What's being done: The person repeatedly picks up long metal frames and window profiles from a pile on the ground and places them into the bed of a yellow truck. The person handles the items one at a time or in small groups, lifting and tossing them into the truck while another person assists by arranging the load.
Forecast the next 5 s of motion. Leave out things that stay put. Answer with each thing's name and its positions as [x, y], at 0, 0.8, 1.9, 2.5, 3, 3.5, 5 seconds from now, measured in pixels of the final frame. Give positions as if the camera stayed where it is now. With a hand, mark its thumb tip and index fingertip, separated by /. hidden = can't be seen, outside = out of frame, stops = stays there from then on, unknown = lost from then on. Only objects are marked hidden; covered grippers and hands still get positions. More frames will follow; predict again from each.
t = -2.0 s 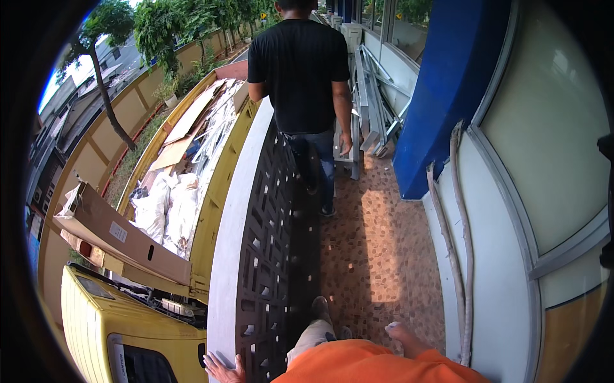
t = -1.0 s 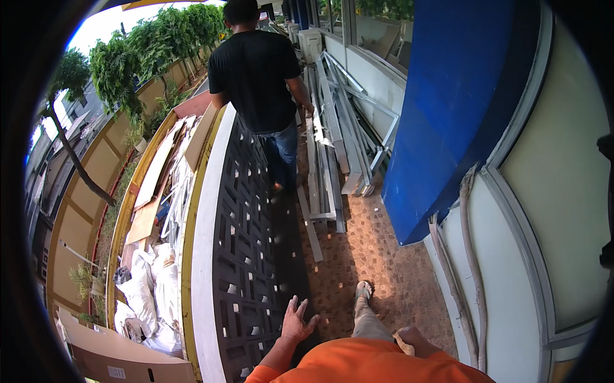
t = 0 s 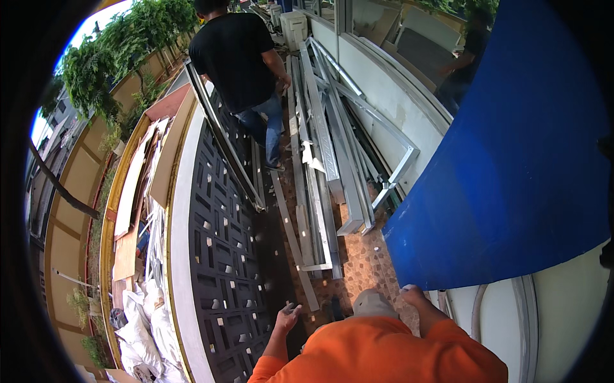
ladder-shaped metal frame: [321, 132] [321, 132] [319, 122] [321, 121] [332, 128] [343, 139] [350, 302]
left hand: [301, 306]/[291, 304] [322, 174]/[308, 181] [337, 165]/[326, 172] [334, 159]/[324, 165] [343, 160]/[333, 170] [360, 175]/[345, 192] outside
right hand: [400, 290]/[402, 291] [362, 218]/[362, 227] [373, 227]/[372, 232] [351, 202]/[344, 219] [338, 190]/[333, 186] [359, 224]/[349, 223] [371, 338]/[362, 340]

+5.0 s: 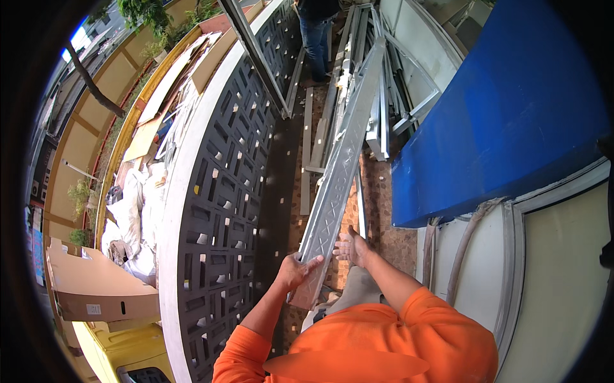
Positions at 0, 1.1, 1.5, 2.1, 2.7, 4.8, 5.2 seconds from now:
ladder-shaped metal frame: [343, 165] [344, 169] [337, 160] [315, 190] [224, 318] [42, 229] [56, 149]
left hand: [323, 260]/[311, 264] [313, 332]/[288, 326] [302, 323]/[274, 305] [253, 375]/[236, 359] outside unknown
right hand: [351, 226]/[341, 236] [374, 149]/[367, 160] [371, 145]/[339, 142] [343, 185]/[309, 183] [246, 272]/[213, 265] unknown

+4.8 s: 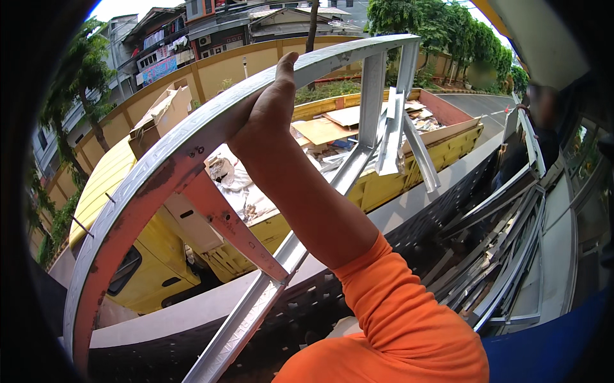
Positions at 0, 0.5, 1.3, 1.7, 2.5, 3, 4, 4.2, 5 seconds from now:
ladder-shaped metal frame: [254, 101] [309, 63] [350, 140] stops
right hand: [298, 54]/[257, 68] [352, 34]/[324, 38] [419, 156]/[404, 163] [394, 278]/[387, 284] outside outside outside outside outside

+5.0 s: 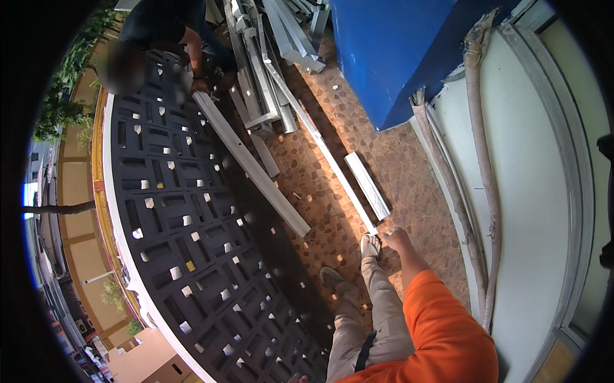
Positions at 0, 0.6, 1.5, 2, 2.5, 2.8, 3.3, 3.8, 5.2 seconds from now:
long bent metal profile: [323, 150] [323, 150] [323, 150] [327, 156] [309, 152] [292, 170] [259, 198] [248, 282] [212, 367]
short metal channel: [367, 186] [367, 186] [360, 178] [348, 191] [356, 223] [347, 247] [293, 270] [282, 338] outside
left hand: [307, 372]/[298, 368] [306, 334]/[302, 330] [302, 351]/[302, 353] [305, 349]/[306, 351] [325, 295]/[320, 292] [346, 250]/[335, 248] [308, 280]/[293, 277] [298, 354]/[282, 349] outside
right hand: [382, 233]/[391, 230] [366, 228]/[382, 218] [369, 213]/[377, 197] [354, 214]/[363, 201] [357, 236]/[364, 223] [352, 275]/[362, 258] [311, 300]/[320, 295] [299, 262]/[312, 260] [252, 381]/[259, 369]

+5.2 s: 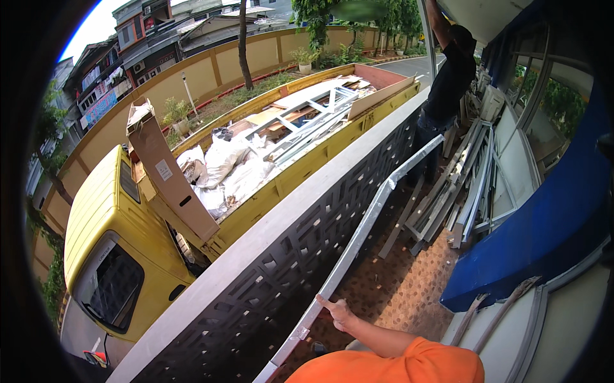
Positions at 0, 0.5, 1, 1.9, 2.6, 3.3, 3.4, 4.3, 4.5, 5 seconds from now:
long bent metal profile: [345, 260] [288, 239] [287, 193] [271, 169] [289, 135] [314, 108] [314, 108] hidden hidden hidden
short metal channel: [286, 352] [256, 346] [267, 284] [241, 246] [264, 183] hidden hidden hidden hidden hidden
left hand: outside outside outside/[242, 382] [223, 308]/[208, 301] [258, 213]/[244, 205] [308, 176]/[294, 174] [309, 189]/[296, 193] [309, 186]/[296, 173] [351, 219]/[341, 202] [366, 239]/[354, 234]
right hand: [318, 296]/[318, 299] [271, 283]/[270, 283] [276, 227]/[274, 236] [268, 179]/[268, 191] [290, 137]/[288, 146] [387, 125]/[385, 130] [407, 138]/[404, 145] [416, 295]/[415, 304] [428, 290]/[429, 296] [458, 300]/[454, 306]

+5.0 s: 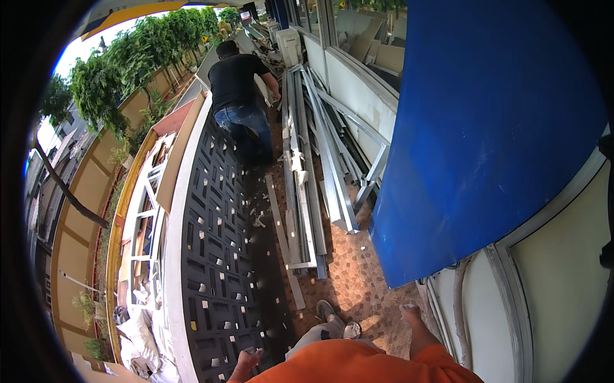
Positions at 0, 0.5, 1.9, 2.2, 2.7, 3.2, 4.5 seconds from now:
left hand: [265, 350]/[254, 348] [280, 310]/[271, 310] [320, 235]/[314, 240] [297, 267]/[290, 272] [307, 295]/[300, 300] [330, 246]/[324, 250] [349, 211]/[330, 211]
right hand: [401, 305]/[402, 310] [382, 271]/[387, 274] [343, 226]/[354, 225] [350, 226]/[358, 224] [358, 218]/[359, 217] [362, 212]/[360, 212] [365, 220]/[363, 219]

